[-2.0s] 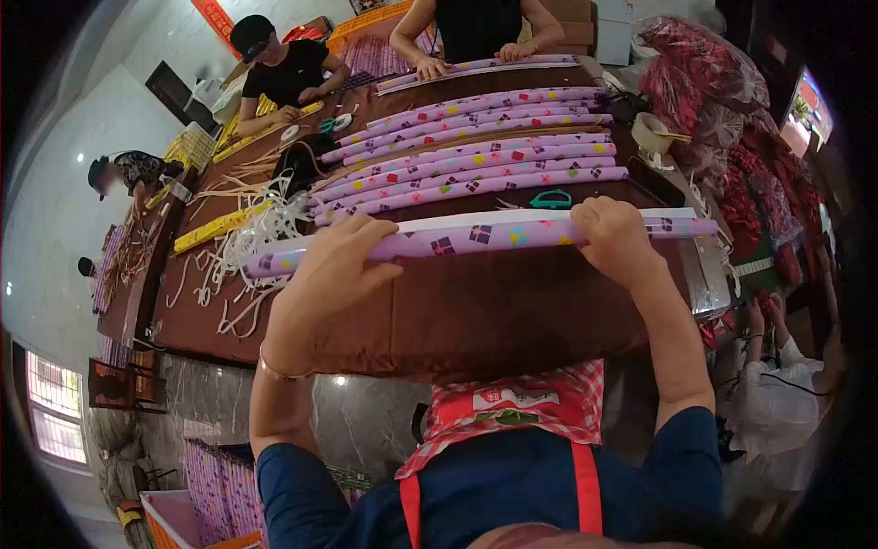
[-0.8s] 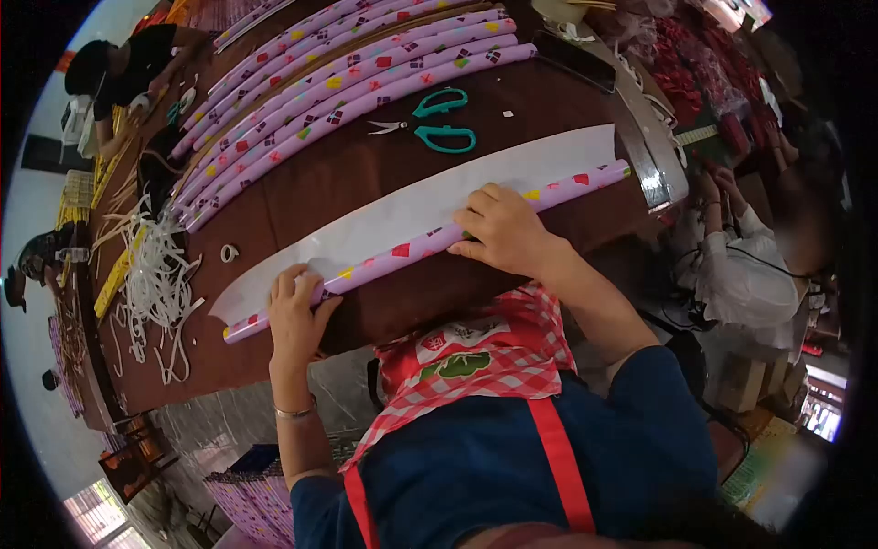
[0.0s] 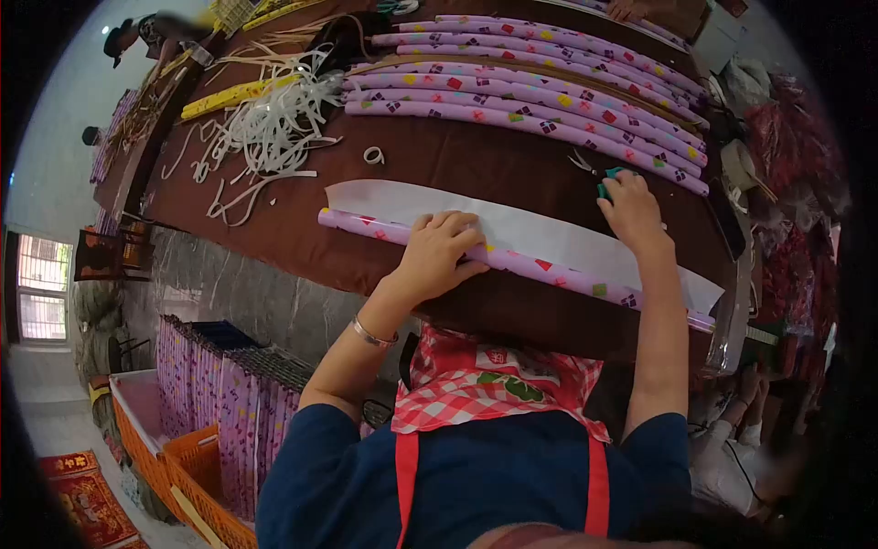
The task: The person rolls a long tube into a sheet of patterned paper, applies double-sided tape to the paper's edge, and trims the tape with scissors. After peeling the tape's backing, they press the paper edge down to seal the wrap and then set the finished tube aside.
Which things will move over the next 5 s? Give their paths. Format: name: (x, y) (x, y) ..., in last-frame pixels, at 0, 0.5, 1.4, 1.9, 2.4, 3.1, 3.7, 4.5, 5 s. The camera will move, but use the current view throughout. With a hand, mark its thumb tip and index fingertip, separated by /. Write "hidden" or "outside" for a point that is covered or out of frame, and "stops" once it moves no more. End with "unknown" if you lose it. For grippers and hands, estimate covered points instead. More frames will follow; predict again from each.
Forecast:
long tube in purple patterned paper with white flap: (521, 262) (526, 259) (527, 255) (514, 281) (509, 299) (511, 307) (510, 315) (516, 290) (518, 281)
small white tape roll: (373, 155) (373, 155) (373, 155) (373, 155) (373, 155) (373, 155) (373, 155) (391, 142) (395, 144)
left hand: (481, 266)/(479, 242) (481, 267)/(478, 241) (481, 265)/(477, 242) (478, 274)/(477, 247) (507, 136)/(509, 93) (517, 119)/(501, 90) (525, 83)/(515, 68) (393, 154)/(394, 133) (373, 136)/(384, 132)
right hand: (604, 204)/(608, 184) (573, 245)/(571, 230) (564, 280)/(582, 271) (561, 294)/(582, 287) stops

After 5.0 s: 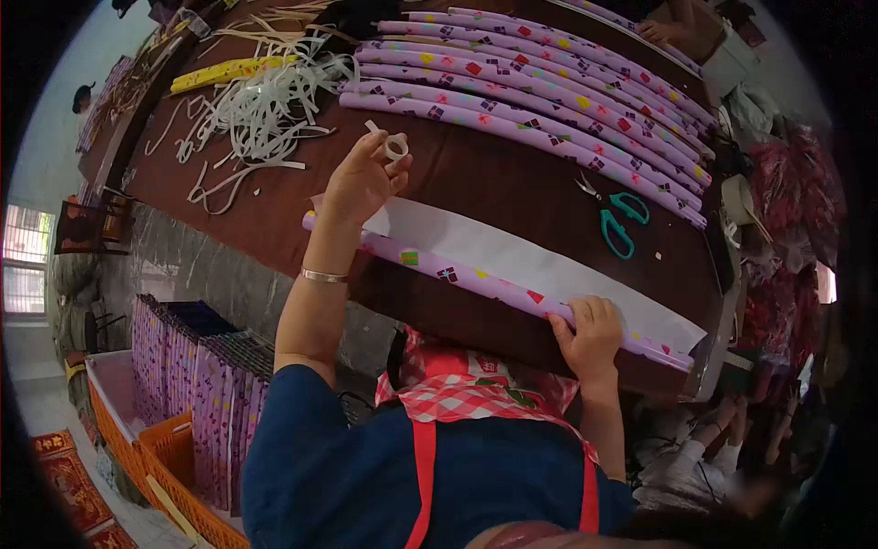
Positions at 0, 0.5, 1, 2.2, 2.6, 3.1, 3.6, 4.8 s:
long tube in purple patterned paper with white flap: (502, 288) (504, 287) (504, 287) (527, 299) stops
small white tape roll: (395, 147) (386, 151) (473, 200) (525, 261) (527, 240) (542, 241) (568, 279) (595, 232)
strip of white double-sided tape: hidden hidden hidden (576, 283) (572, 259) (583, 260) (619, 300) (642, 248)
left hand: (371, 136)/(384, 131) (368, 152)/(379, 135) (487, 212)/(477, 206) (519, 277)/(521, 266) (522, 224)/(521, 241) (530, 215)/(536, 236) (571, 288)/(560, 284) (593, 224)/(589, 234)
right hand: (552, 316)/(572, 308) (552, 316)/(572, 306) (559, 316)/(579, 299) (610, 302)/(614, 303) (599, 289)/(607, 277) (606, 288)/(611, 284) (661, 313)/(661, 317) (672, 275)/(680, 268)

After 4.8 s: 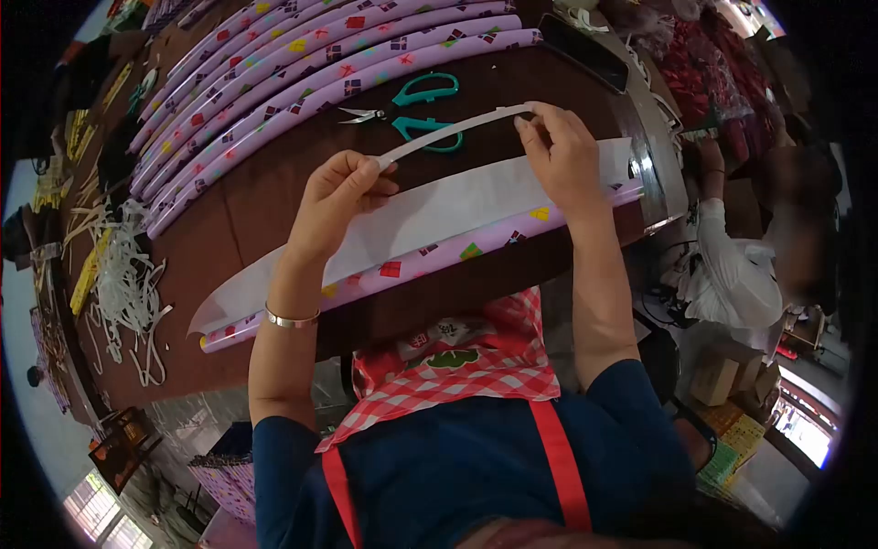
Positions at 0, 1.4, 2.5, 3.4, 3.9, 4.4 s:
teal-handled scissors: (412, 113) (425, 127) (464, 117) (404, 196) stops
small white tape roll: (376, 166) (266, 173) (266, 166) (291, 181) (302, 192) (302, 193)
strip of white double-sided tape: (453, 129) (343, 121) (279, 146) (291, 128) (297, 141) (312, 153)
left hand: (367, 160)/(377, 171) (241, 176)/(261, 186) (243, 166)/(261, 174) (281, 191)/(284, 204) (297, 204)/(298, 211) (300, 205)/(300, 210)
right hand: (522, 124)/(528, 107) (428, 140)/(431, 87) (452, 140)/(464, 72) (403, 237)/(388, 169) (392, 238)/(381, 173) (396, 235)/(382, 175)

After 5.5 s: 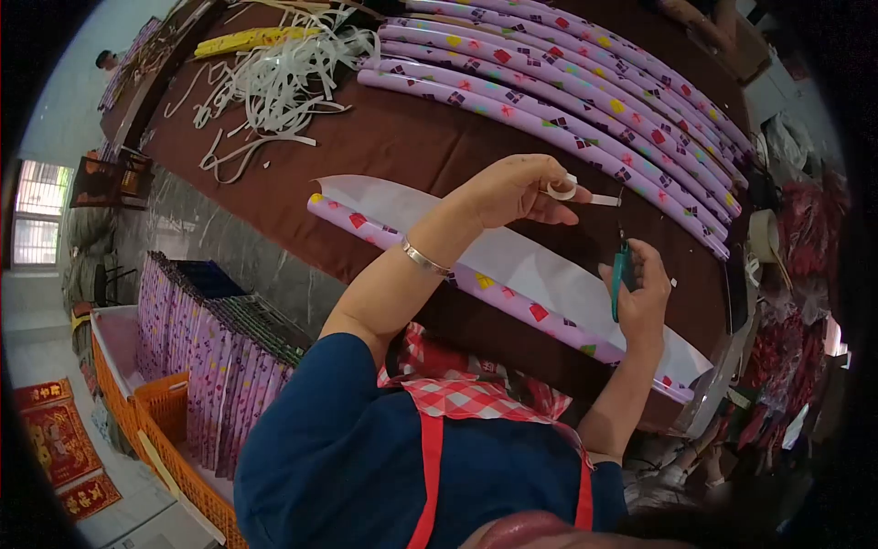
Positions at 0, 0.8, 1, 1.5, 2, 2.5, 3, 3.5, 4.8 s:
long tube in purple patterned paper with white flap: (508, 299) (508, 299) (508, 299) (508, 299) (508, 299) (508, 299) (508, 299) (566, 320) (622, 353)
teal-handled scissors: (621, 261) (630, 264) (631, 259) (618, 264) (608, 251) (606, 226) (624, 243) (649, 234) (649, 234)
small white tape roll: (561, 187) (381, 95) (340, 86) hidden hidden hidden hidden hidden hidden
strip of white double-sided tape: (604, 200) (607, 167) (614, 168) (611, 178) (599, 181) (648, 212) (661, 241) (695, 313) (682, 368)
left hand: (558, 168)/(562, 183) (397, 89)/(390, 84) (357, 86)/(349, 77) (586, 172)/(583, 198) (586, 194)/(580, 190) (632, 236)/(631, 233) (638, 264)/(638, 261) (678, 326)/(678, 323) (680, 360)/(667, 349)
right hand: (600, 269)/(627, 244) (611, 262)/(636, 243) (610, 262)/(639, 241) (600, 270)/(629, 248) (599, 268)/(615, 246) (611, 237)/(614, 228) (624, 244)/(626, 245) (653, 363)/(658, 369) (698, 378)/(692, 368)

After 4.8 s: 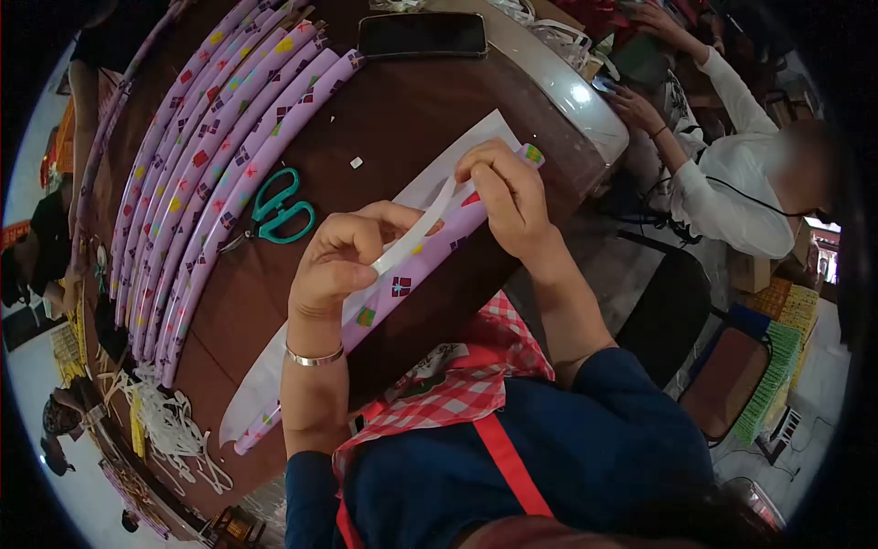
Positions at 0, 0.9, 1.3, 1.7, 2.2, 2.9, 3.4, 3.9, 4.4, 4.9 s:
strip of white double-sided tape: (423, 229) (429, 231) (445, 227) (447, 212) (448, 173) (438, 168) (444, 159) stops
left hand: (365, 281)/(364, 276) (367, 284)/(359, 276) (377, 280)/(363, 274) (391, 267)/(375, 268) (407, 219)/(399, 223) (400, 215)/(391, 204) (397, 208)/(396, 203) (390, 207)/(397, 193) (390, 204)/(393, 193) (401, 215)/(402, 198)
right hand: (479, 172)/(463, 175) (480, 179)/(472, 184) (494, 180)/(491, 178) (498, 170)/(502, 168) (491, 124)/(496, 126) (491, 129)/(493, 126) (495, 119)/(498, 117) stops

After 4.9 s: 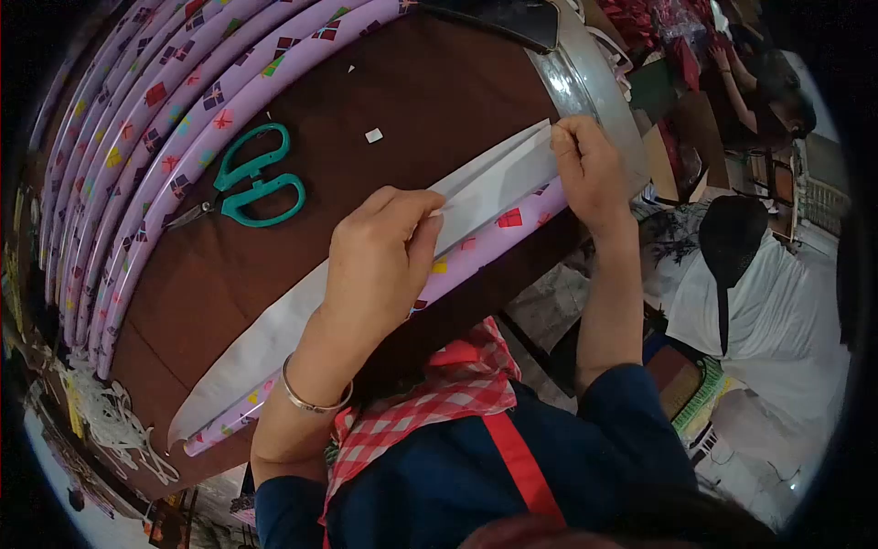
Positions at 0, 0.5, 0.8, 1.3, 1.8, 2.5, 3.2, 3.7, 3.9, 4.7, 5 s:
strip of white double-sided tape: (494, 165) (492, 155) (492, 154) (490, 156) (490, 154) (490, 152) (485, 153) (491, 147) (482, 153) stops
left hand: (429, 222)/(438, 202) (423, 197)/(421, 193) stops
right hand: (557, 132)/(559, 130) (556, 125)/(558, 125) (556, 125)/(559, 126) (554, 123)/(558, 124) (551, 117)/(555, 121) (557, 117)/(561, 122) (548, 116)/(558, 124) (573, 120)/(578, 110) (529, 153)/(528, 134) (509, 181)/(519, 170) (516, 180)/(519, 167)

